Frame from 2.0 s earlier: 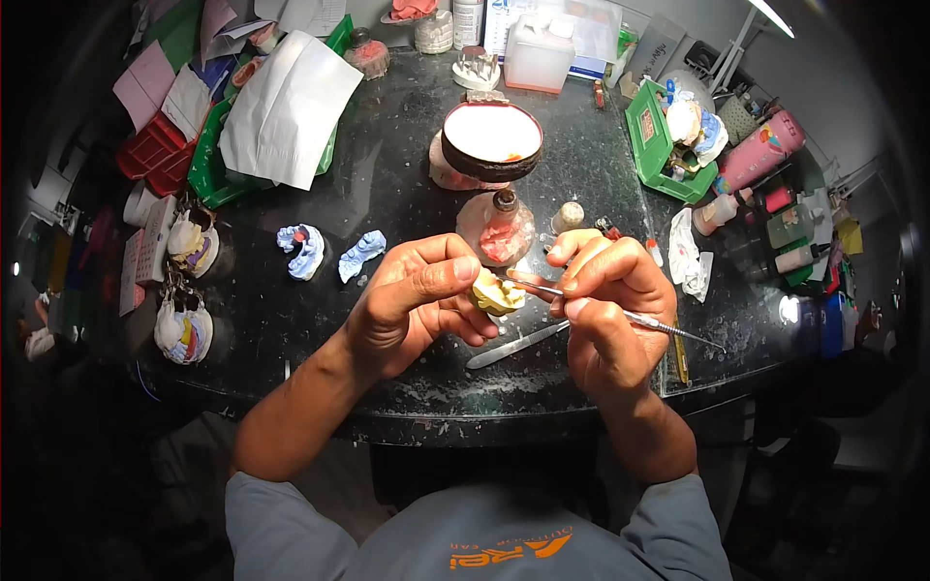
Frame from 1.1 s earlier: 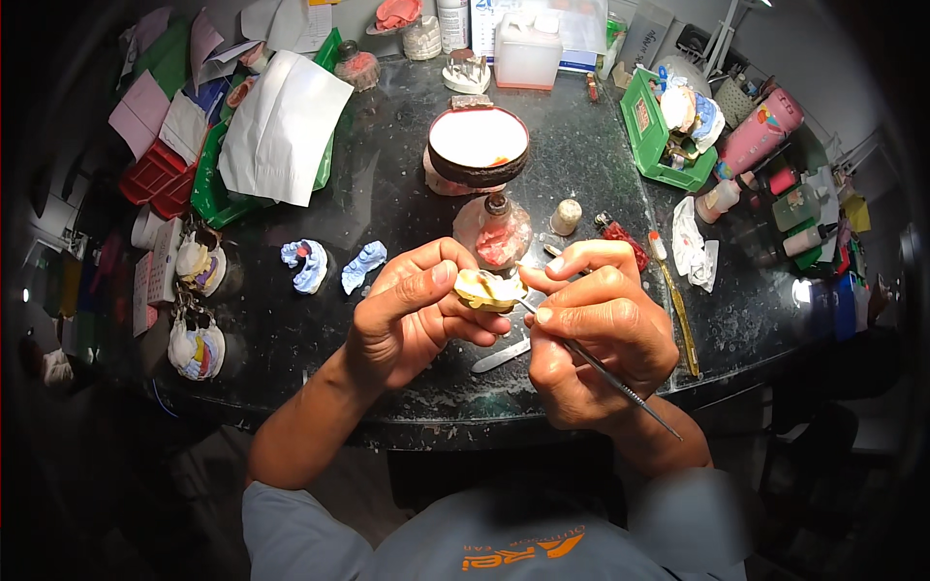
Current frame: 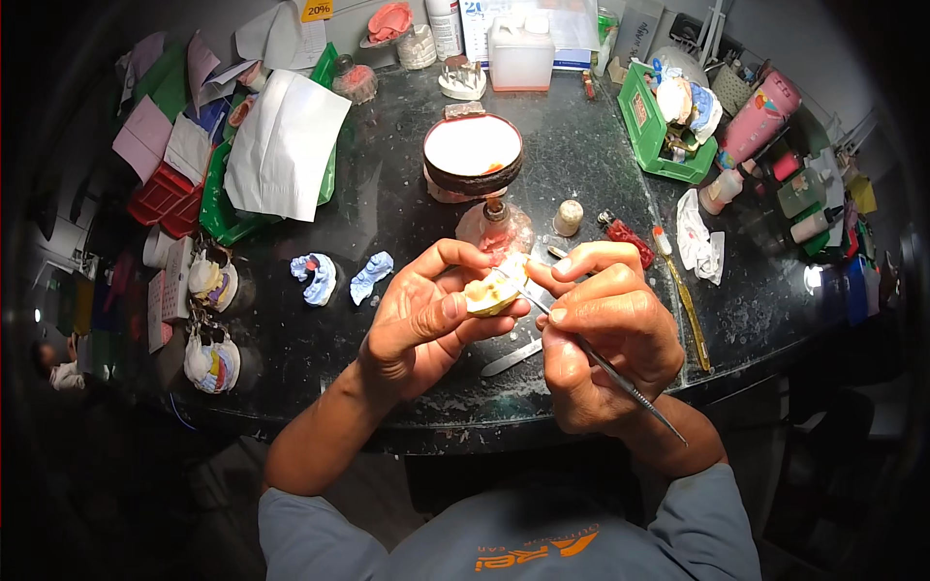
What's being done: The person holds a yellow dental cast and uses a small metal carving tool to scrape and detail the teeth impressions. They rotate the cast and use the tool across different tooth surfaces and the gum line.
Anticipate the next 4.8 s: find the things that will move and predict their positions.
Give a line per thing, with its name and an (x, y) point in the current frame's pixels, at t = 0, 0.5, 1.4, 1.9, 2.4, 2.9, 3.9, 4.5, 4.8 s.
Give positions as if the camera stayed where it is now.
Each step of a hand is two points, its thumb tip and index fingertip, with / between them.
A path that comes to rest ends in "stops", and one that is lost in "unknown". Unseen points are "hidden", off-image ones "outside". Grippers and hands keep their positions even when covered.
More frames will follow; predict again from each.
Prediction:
yellow dental cast: (494, 289) (505, 307) (507, 305) (506, 307) (505, 308) (495, 299) (499, 296) (471, 287) (472, 286)
double-ended metal wax carver: (599, 360) (602, 376) (604, 395) (605, 393) (601, 393) (603, 316) (599, 276) (603, 335) (606, 320)
left hand: (451, 297)/(489, 264) (482, 364)/(512, 244) (497, 366)/(506, 246) (494, 367)/(506, 247) (495, 365)/(508, 249) (487, 352)/(499, 252) (511, 345)/(488, 243) (495, 309)/(471, 230) (494, 310)/(472, 230)
right hand: (560, 324)/(560, 314) (555, 349)/(566, 339) (547, 369)/(565, 366) (551, 370)/(567, 365) (549, 369)/(563, 362) (558, 284)/(572, 270) (550, 258)/(562, 241) (560, 314)/(564, 309) (555, 302)/(563, 294)

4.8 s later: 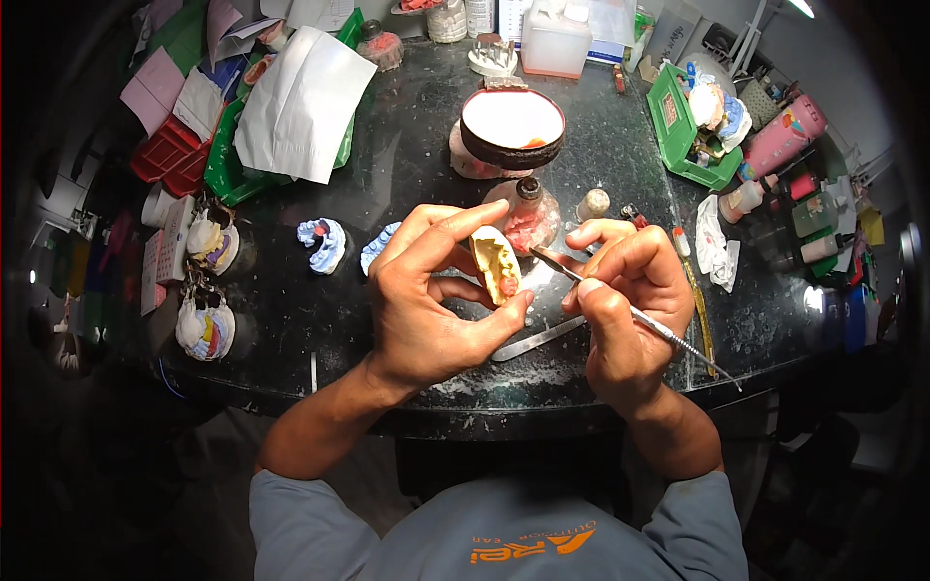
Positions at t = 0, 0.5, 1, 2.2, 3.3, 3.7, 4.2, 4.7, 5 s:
yellow dental cast: (497, 264) (491, 262) (491, 263) (490, 264) (491, 259) (490, 260) (516, 255) (527, 261) (524, 263)
double-ended metal wax carver: (636, 312) (612, 319) (612, 319) (612, 320) (612, 321) (614, 324) (653, 329) (637, 353) (627, 352)
left hand: (516, 292)/(503, 206) (512, 286)/(486, 214) (510, 286)/(484, 215) (508, 288)/(485, 216) (516, 287)/(485, 208) (519, 286)/(489, 216) (523, 302)/(514, 205) (515, 310)/(530, 213) (515, 313)/(529, 214)
right hand: (586, 288)/(595, 281) (578, 298)/(581, 290) (568, 298)/(575, 296) (570, 298)/(575, 299) (571, 299)/(575, 296) (569, 301)/(573, 299) (597, 304)/(606, 297) (578, 319)/(588, 310) (576, 318)/(581, 312)

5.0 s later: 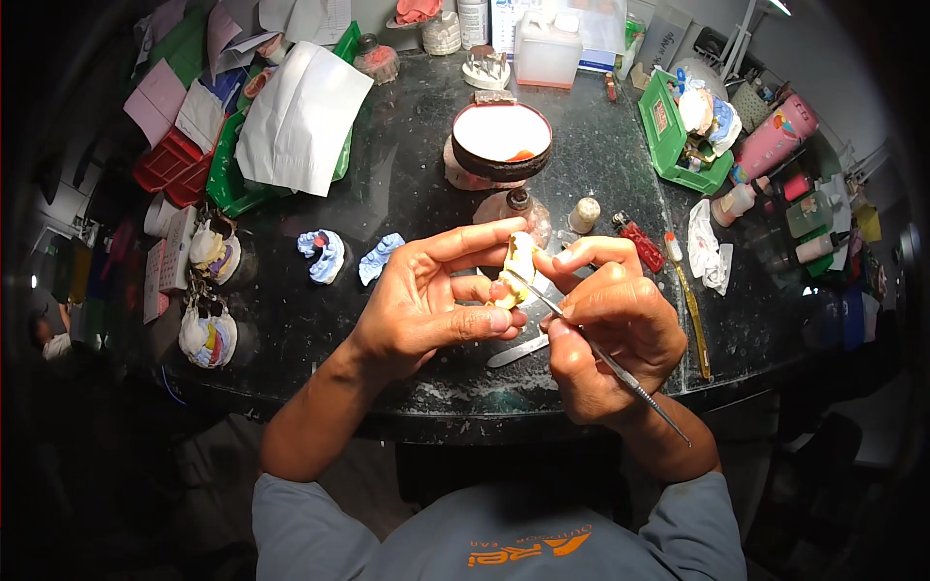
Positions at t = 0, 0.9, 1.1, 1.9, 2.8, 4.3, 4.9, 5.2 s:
yellow dental cast: (514, 272) (516, 288) (517, 287) (493, 303) (520, 313) (514, 327) (522, 357) (525, 361)
double-ended metal wax carver: (602, 353) (610, 347) (612, 348) (590, 310) (550, 312) stops
small whitish burner cap: (584, 215) (584, 215) (584, 215) (584, 215) (584, 215) (589, 199) (574, 191) (543, 199)
left hand: (506, 320)/(519, 224) (498, 339)/(525, 238) (501, 341)/(524, 234) (494, 356)/(503, 257) (494, 364)/(541, 271) (490, 384)/(544, 275) (495, 406)/(556, 318) (498, 411)/(559, 327)
right hand: (565, 324)/(569, 317) (565, 317)/(578, 300) (568, 318)/(580, 303) (577, 291)/(576, 282) (579, 275)/(571, 262) (593, 203)/(602, 186) (582, 209)/(609, 188) (552, 215)/(573, 194)

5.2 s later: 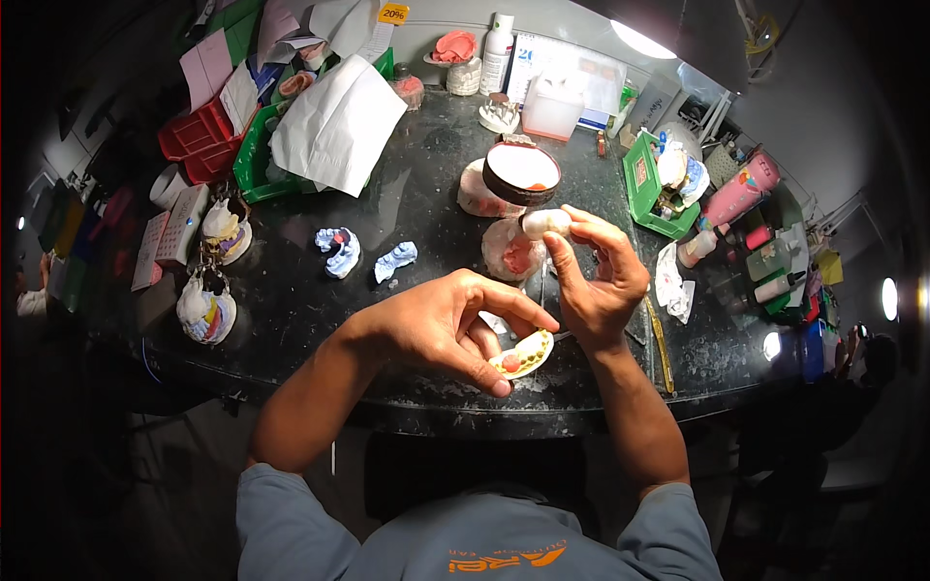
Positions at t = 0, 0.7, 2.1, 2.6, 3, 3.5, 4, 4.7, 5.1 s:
yellow dental cast: (522, 353) (520, 360) (516, 324) (517, 321) (518, 318) (522, 313) (521, 305) (517, 294) (514, 295)
small whitish burner cap: (545, 224) (525, 223) stops
flat-handled steel scalpel: hidden hidden (547, 345) (555, 350) (576, 353) (639, 278) (618, 309) (585, 339) (581, 352)
left hand: (498, 394)/(550, 328) (499, 398)/(551, 333) (501, 355)/(530, 295) (502, 357)/(533, 295) (509, 352)/(538, 298) (505, 353)/(532, 284) (509, 350)/(527, 273) (510, 336)/(523, 263) (506, 333)/(522, 265)
right hand: (549, 239)/(568, 223) (538, 244)/(549, 219) (565, 349)/(563, 336) (576, 354)/(574, 345) (589, 363)/(583, 350) (600, 321)/(602, 309) (579, 313)/(593, 298) (531, 328)/(557, 311) (525, 331)/(546, 324)

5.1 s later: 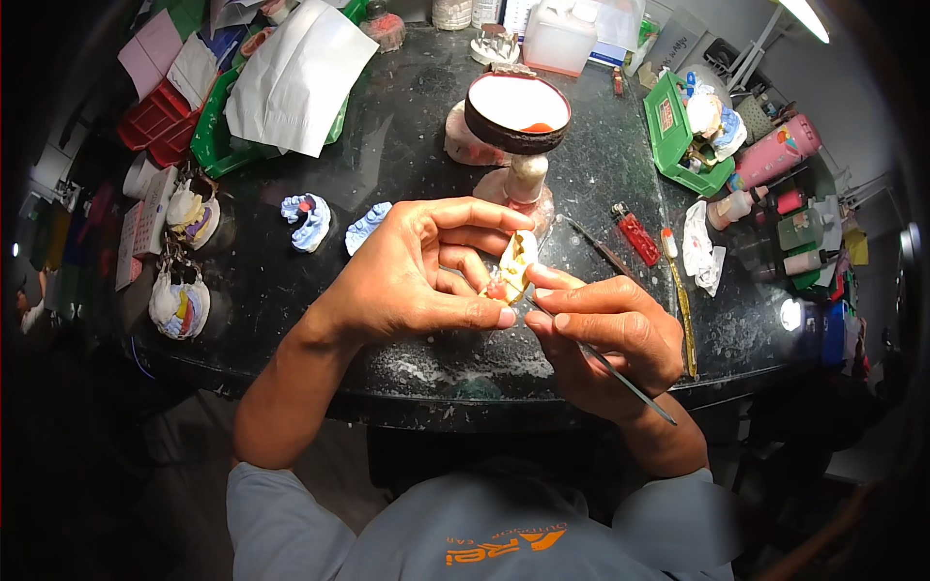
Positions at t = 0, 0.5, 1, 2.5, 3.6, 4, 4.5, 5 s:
left hand: (502, 319)/(523, 229) (502, 315)/(522, 228) (504, 316)/(522, 227) (512, 311)/(515, 219) (517, 308)/(516, 213) (519, 304)/(513, 207) stops
right hand: (525, 321)/(552, 315) (525, 317)/(553, 321) (530, 312)/(561, 324) (527, 308)/(561, 324) (528, 309)/(557, 335) (528, 307)/(560, 335) stops

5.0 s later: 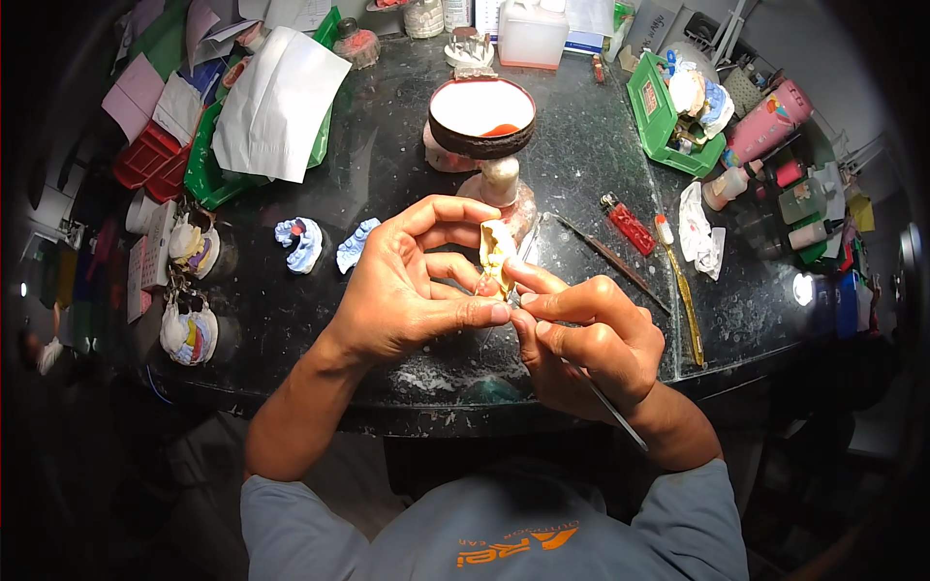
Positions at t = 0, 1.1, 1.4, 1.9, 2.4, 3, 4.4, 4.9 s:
yellow dental cast: (496, 260) (494, 277) (491, 286) stops
flat-handled steel scalpel: (580, 372) (590, 348) (596, 339) (596, 337) (604, 334) (605, 334) (582, 367) (573, 374)
left hand: (499, 309)/(491, 211) (488, 326)/(514, 230) (482, 335)/(514, 247) (483, 335)/(512, 251) (483, 335)/(512, 247) (484, 334)/(512, 247) (490, 340)/(508, 236) (496, 349)/(505, 238)
right hand: (513, 312)/(548, 333) (520, 315)/(545, 319) (518, 322)/(542, 316) (517, 325)/(544, 320) (516, 327)/(549, 322) (516, 329)/(550, 324) (515, 326)/(547, 338) (507, 334)/(541, 341)

